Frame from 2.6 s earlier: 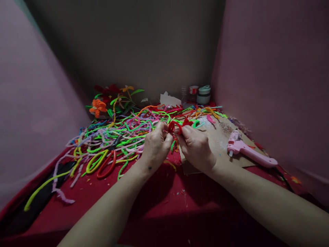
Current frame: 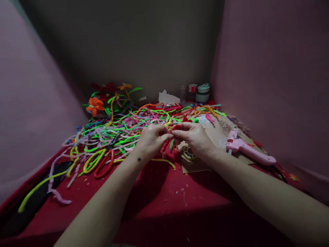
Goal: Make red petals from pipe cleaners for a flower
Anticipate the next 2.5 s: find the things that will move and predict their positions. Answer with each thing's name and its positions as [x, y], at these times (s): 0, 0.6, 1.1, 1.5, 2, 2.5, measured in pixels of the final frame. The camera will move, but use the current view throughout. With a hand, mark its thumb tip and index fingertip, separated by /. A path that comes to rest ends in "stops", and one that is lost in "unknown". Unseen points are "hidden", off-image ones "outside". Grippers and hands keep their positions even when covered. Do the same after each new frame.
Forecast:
red pipe cleaner: [174, 130] [174, 134] [170, 131] [168, 135] [166, 141] [174, 130]
left hand: [173, 136]/[171, 137] [172, 140]/[170, 144] [172, 129]/[172, 128] [169, 130]/[169, 133] [171, 129]/[164, 134] [172, 135]/[169, 140]
right hand: [170, 132]/[173, 133] [173, 128]/[174, 132] [168, 134]/[172, 141] [167, 139]/[172, 146] [165, 142]/[169, 147] [171, 133]/[176, 138]

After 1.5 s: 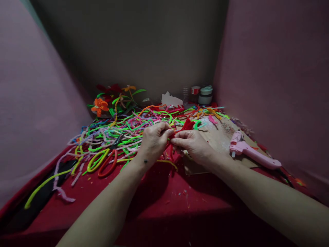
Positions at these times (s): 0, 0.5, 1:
red pipe cleaner: [172, 136] [170, 142] [177, 131]
left hand: [172, 131]/[172, 134] [175, 130]/[168, 135] [176, 136]/[173, 141]
right hand: [170, 140]/[175, 147] [169, 143]/[173, 147] [174, 134]/[179, 139]

